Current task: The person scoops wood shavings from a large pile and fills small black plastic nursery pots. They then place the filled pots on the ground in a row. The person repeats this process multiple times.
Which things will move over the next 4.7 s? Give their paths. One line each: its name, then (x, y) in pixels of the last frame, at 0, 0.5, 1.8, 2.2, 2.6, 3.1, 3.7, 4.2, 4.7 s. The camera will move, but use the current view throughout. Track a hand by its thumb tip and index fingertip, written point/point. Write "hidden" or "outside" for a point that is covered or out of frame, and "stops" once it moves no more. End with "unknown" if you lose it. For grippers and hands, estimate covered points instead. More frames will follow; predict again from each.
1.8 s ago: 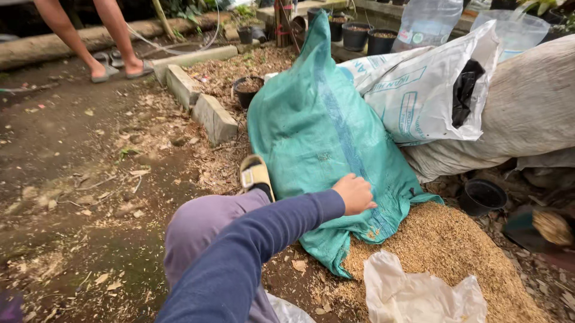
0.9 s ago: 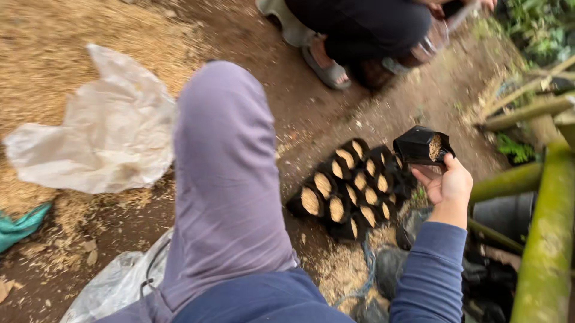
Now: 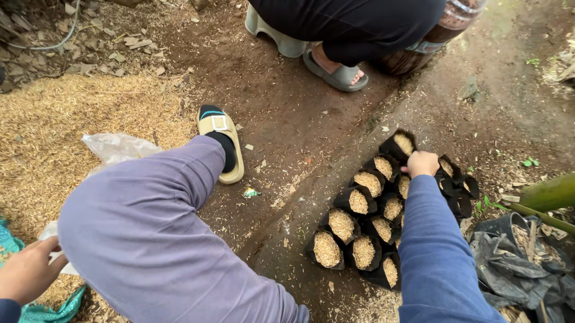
translucent white plastic sheet: (117, 153) (117, 153) (117, 153) (117, 153) (117, 153) (117, 153) (117, 153) (117, 153) (117, 196)
left hand: (81, 246)/(72, 232) (89, 245)/(83, 225) (82, 248)/(75, 225) (81, 249)/(75, 225) (80, 246)/(69, 241) (21, 174)/outside outside outside outside
right hand: (417, 149)/(415, 151) (407, 148)/(425, 145) (404, 164)/(403, 160) (403, 164)/(399, 153) (406, 153)/(403, 144) (256, 75)/(243, 15) outside outside (83, 227)/(78, 209)

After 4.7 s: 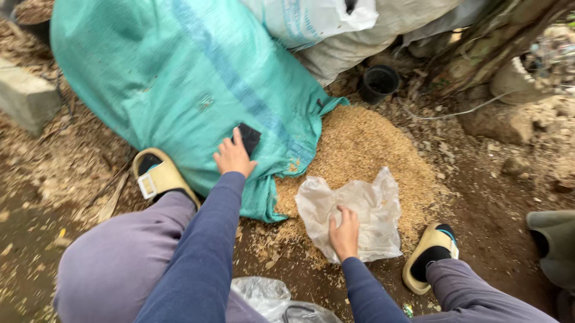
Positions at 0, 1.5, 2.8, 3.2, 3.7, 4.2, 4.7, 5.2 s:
stack of flat black nursery bags: (245, 141) (316, 84) (289, 100) (288, 108) (285, 104) (290, 105) (287, 111) (288, 114)
translucent white plastic sheet: (352, 215) (347, 255) stops
left hand: (260, 160)/(233, 120) (326, 91)/(323, 83) (292, 102)/(295, 97) (293, 115)/(291, 97) (288, 110)/(287, 100) (291, 111)/(288, 97) (295, 114)/(292, 116) (298, 110)/(298, 119)
right hand: (329, 211)/(337, 200) (328, 107)/(329, 101) (315, 109)/(316, 112) (304, 116)/(308, 117) (301, 109)/(308, 115) (309, 107)/(313, 112) (309, 109)/(315, 110) (315, 110)/(321, 111)

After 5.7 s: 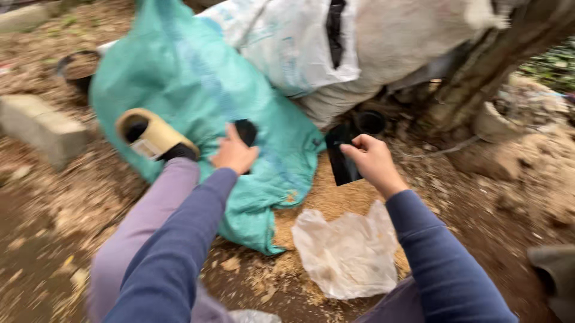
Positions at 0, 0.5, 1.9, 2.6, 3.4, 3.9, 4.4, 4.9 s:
stack of flat black nursery bags: (243, 136) (217, 154) stops
black plastic nursery bag: (342, 155) (414, 179) (404, 195) (361, 176) (350, 171) stops
left hand: (255, 148)/(224, 121) (267, 181)/(260, 155) (365, 195)/(361, 190) (351, 185)/(344, 179) (337, 172)/(332, 174) (344, 181)/(335, 174) (343, 186)/(338, 181) (335, 177)/(331, 177)
right hand: (342, 147)/(350, 150) (406, 171)/(419, 173) (383, 190)/(382, 193) (360, 175)/(359, 183) (355, 177)/(356, 185) (359, 172)/(353, 175) (361, 172)/(354, 176) (369, 167)/(361, 171)

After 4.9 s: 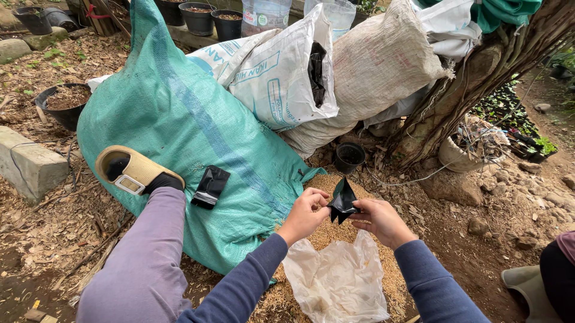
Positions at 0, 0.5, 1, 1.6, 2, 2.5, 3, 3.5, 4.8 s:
black plastic nursery bag: (341, 201) (340, 199) (337, 198) (333, 209) (332, 207) (337, 210) (337, 209) (332, 214) (330, 222)
left hand: (328, 210)/(324, 210) (333, 207)/(329, 209) (326, 203)/(323, 206) (326, 216)/(325, 212) (322, 211)/(321, 210) (325, 214)/(321, 212) (315, 211)/(311, 210) (316, 217)/(322, 201) (308, 225)/(315, 208)
right hand: (359, 200)/(351, 204) (338, 208)/(343, 207) (342, 209)/(345, 210) (340, 214)/(338, 215) (348, 211)/(353, 214) (358, 214)/(355, 213) (363, 214)/(363, 216) (343, 221)/(350, 221) (340, 232)/(344, 219)

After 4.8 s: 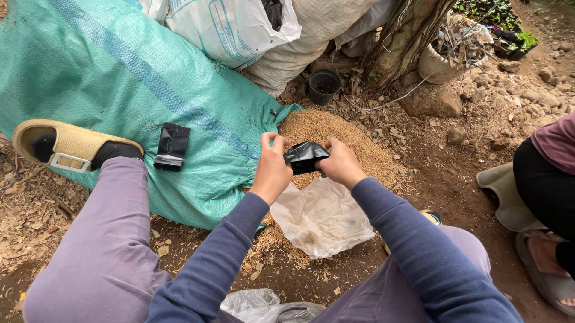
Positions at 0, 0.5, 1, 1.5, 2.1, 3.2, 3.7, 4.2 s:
black plastic nursery bag: (305, 157) (304, 168) (305, 171) (300, 172) (299, 176) (293, 165) (277, 173) (265, 179)
translucent white plastic sheet: (321, 216) (321, 216) (321, 216) (321, 216) (321, 216) (321, 216) (321, 216) (324, 198)
left hand: (284, 164)/(288, 145) (292, 164)/(294, 143) (292, 172)/(295, 158) (279, 168)/(280, 155) (283, 169)/(282, 156) (286, 166)/(288, 159) (295, 184)/(304, 173) (256, 179)/(259, 167)
right hand: (317, 165)/(321, 151) (307, 165)/(317, 148) (315, 169)/(313, 155) (310, 161)/(317, 154) (310, 170)/(313, 155) (304, 163)/(302, 160) (291, 192)/(292, 188) (300, 190)/(302, 184)

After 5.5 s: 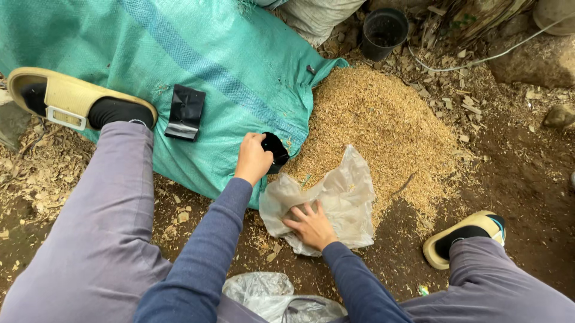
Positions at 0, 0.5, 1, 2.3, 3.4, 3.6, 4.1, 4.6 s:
black plastic nursery bag: (275, 152) (278, 148) (284, 146) (313, 165) (303, 163) (304, 169) (302, 169) (293, 172)
translucent white plastic sheet: (321, 205) (346, 183) (351, 164) (351, 177) (327, 166) (333, 162) (372, 153) (376, 201)
left hand: (264, 151)/(264, 135) (269, 146)/(268, 130) (274, 148)/(276, 130) (305, 168)/(308, 153) (297, 174)/(297, 154) (291, 174)/(294, 162) (291, 166)/(287, 155) (295, 175)/(284, 160)
right hand: (294, 234)/(282, 218) (314, 196)/(311, 182) (335, 170)/(324, 158) (342, 154)/(339, 135) (316, 151)/(318, 138) (321, 147)/(321, 138) (353, 161)/(359, 145) (337, 200)/(360, 180)

